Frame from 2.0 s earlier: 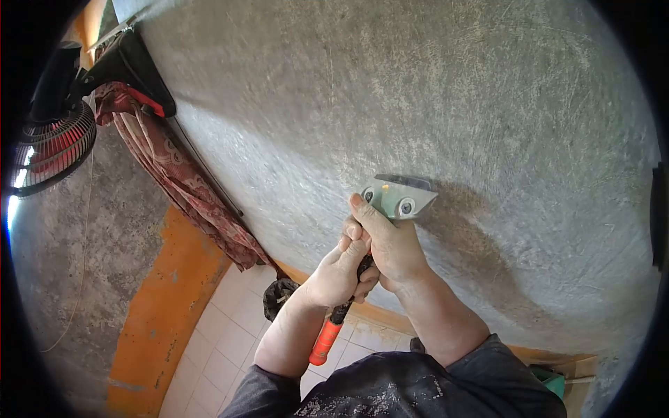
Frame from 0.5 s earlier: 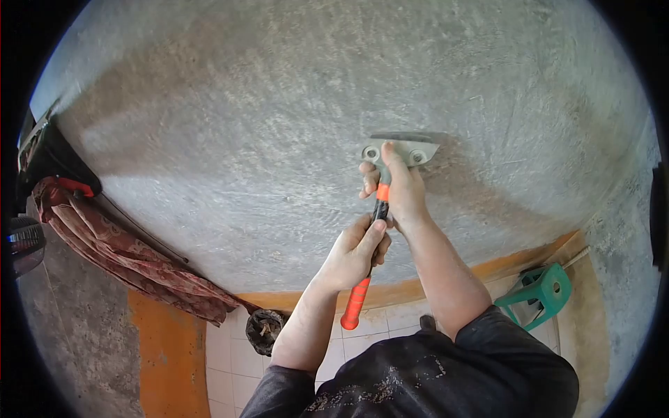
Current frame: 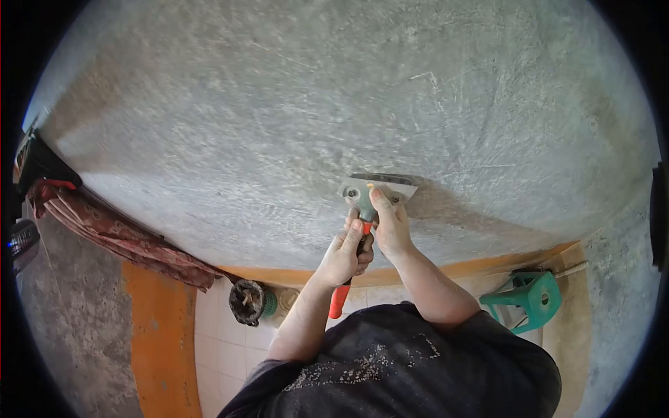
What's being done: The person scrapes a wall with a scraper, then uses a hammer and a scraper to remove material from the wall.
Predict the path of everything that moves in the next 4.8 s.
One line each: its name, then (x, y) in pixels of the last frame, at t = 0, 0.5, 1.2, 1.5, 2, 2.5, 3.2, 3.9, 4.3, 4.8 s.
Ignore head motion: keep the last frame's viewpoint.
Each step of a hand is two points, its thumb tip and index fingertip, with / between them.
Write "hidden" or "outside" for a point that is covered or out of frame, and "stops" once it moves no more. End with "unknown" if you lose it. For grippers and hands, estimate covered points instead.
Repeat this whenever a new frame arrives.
wall scraper with orange and black handle: (367, 224) (379, 213) (377, 218) (376, 216) (374, 214) (373, 215) (388, 216) (395, 222) (390, 217) (388, 216)
left hand: (354, 217)/(369, 246) (365, 215)/(381, 229) (367, 225)/(384, 234) (363, 225)/(384, 243) (363, 225)/(382, 245) (359, 217)/(379, 241) (381, 220)/(390, 242) (386, 221)/(397, 221) (381, 213)/(395, 227) (379, 213)/(387, 202)
right hand: (378, 189)/(357, 201) (362, 200)/(348, 204) (358, 205)/(346, 201) (358, 201)/(350, 220) (356, 198)/(358, 220) (352, 201)/(341, 201) (372, 195)/(359, 189) (373, 196)/(366, 198) (370, 191)/(363, 195) (368, 187)/(361, 190)

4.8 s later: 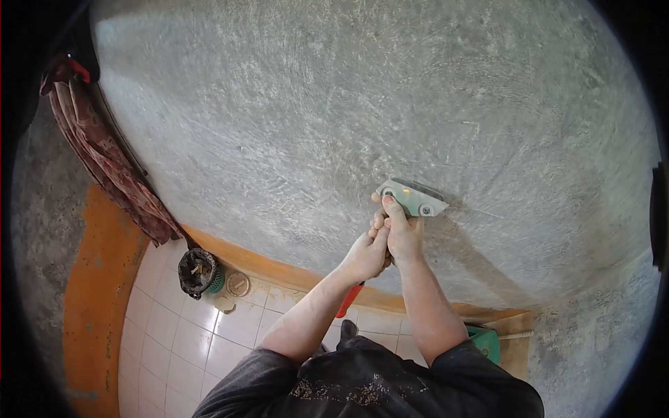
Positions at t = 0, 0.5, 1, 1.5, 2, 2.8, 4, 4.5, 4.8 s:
wall scraper with orange and black handle: (393, 225) (394, 227) (409, 256) (443, 261) (468, 250) (457, 257) (455, 251) stops
left hand: (386, 220)/(392, 213) (386, 225)/(392, 241) (405, 249)/(409, 255) (439, 258)/(437, 268) (452, 246)/(455, 276) (450, 257)/(452, 280) (448, 267)/(443, 280) (447, 267)/(442, 281) (447, 263)/(443, 274)
right hand: (389, 193)/(380, 194) (387, 202)/(377, 203) (417, 232)/(404, 235) (453, 234)/(440, 237) (473, 229)/(465, 239) (448, 245)/(447, 245) (454, 237)/(460, 248) (453, 236)/(459, 245) (455, 234)/(453, 245)

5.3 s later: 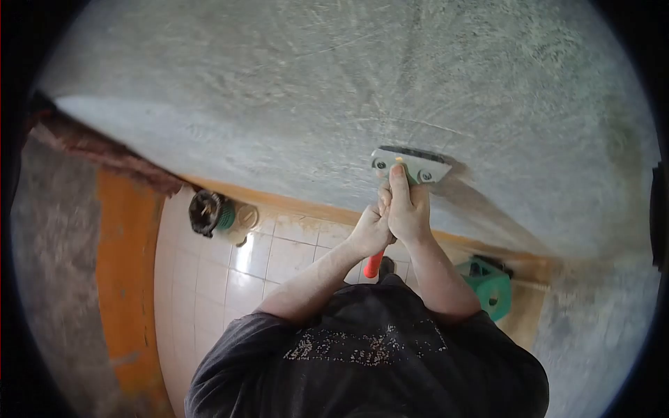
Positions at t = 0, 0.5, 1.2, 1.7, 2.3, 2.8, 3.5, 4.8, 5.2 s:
wall scraper with orange and black handle: (398, 195) (408, 206) (407, 201) (404, 205) (411, 202) (455, 216) (480, 219) stops
left hand: (397, 213)/(401, 213) (408, 221)/(401, 237) (407, 223)/(405, 236) (407, 220)/(403, 236) (412, 218)/(406, 236) (447, 225)/(434, 244) (468, 223)/(470, 247) (468, 231)/(468, 255) (464, 227)/(465, 257)
right hand: (395, 167)/(378, 179) (408, 169)/(394, 192) (406, 165)/(392, 192) (404, 169)/(392, 194) (416, 169)/(400, 189) (474, 193)/(455, 205) (485, 198)/(475, 208) (491, 194)/(485, 217) (488, 194)/(476, 207)

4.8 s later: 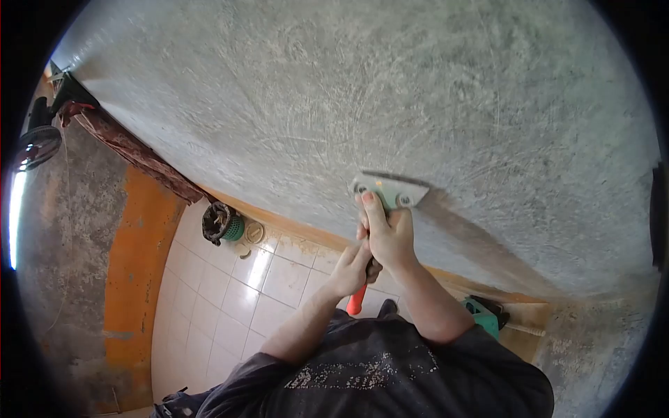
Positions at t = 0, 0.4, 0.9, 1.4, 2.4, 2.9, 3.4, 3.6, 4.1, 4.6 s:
wall scraper with orange and black handle: (379, 222) (374, 222) (370, 225) (368, 220) (370, 220) (354, 220) (330, 219) (310, 193) (349, 207) (440, 242)
left hand: (367, 238)/(371, 264) (365, 235)/(368, 266) (362, 239)/(356, 268) (358, 237)/(354, 266) (354, 230)/(350, 265) (344, 235)/(335, 266) (324, 226)/(319, 259) (303, 203)/(301, 239) (339, 216)/(328, 246) (421, 254)/(404, 267)
right hand: (367, 195)/(366, 219) (363, 196)/(358, 210) (363, 191)/(351, 205) (361, 187)/(351, 200) (363, 185)/(350, 201) (347, 186)/(338, 201) (319, 185)/(315, 198) (294, 157)/(293, 174) (345, 173)/(335, 187) (462, 220)/(441, 225)

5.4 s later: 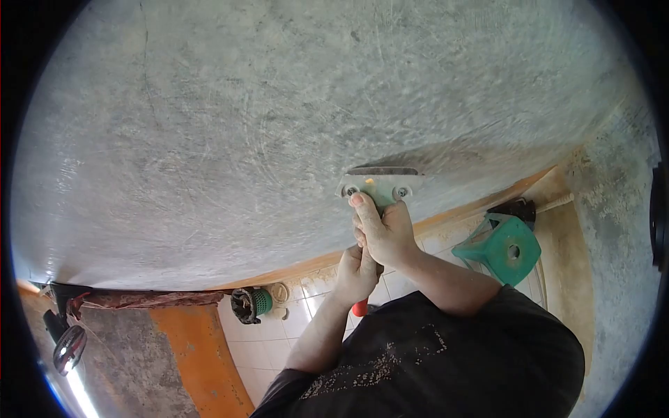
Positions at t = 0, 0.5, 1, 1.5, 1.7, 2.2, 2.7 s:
wall scraper with orange and black handle: (372, 219) (371, 216) (368, 223) (371, 221) (373, 217) (386, 232) (394, 243)
left hand: (371, 242)/(379, 264) (372, 240)/(381, 262) (362, 241)/(372, 264) (366, 238)/(373, 260) (365, 234)/(373, 258) (378, 242)/(378, 264) (386, 248)/(381, 268)
right hand: (354, 198)/(359, 224) (351, 198)/(355, 222) (346, 201)/(352, 230) (352, 200)/(357, 230) (354, 194)/(359, 226) (381, 204)/(379, 228) (394, 212)/(386, 229)

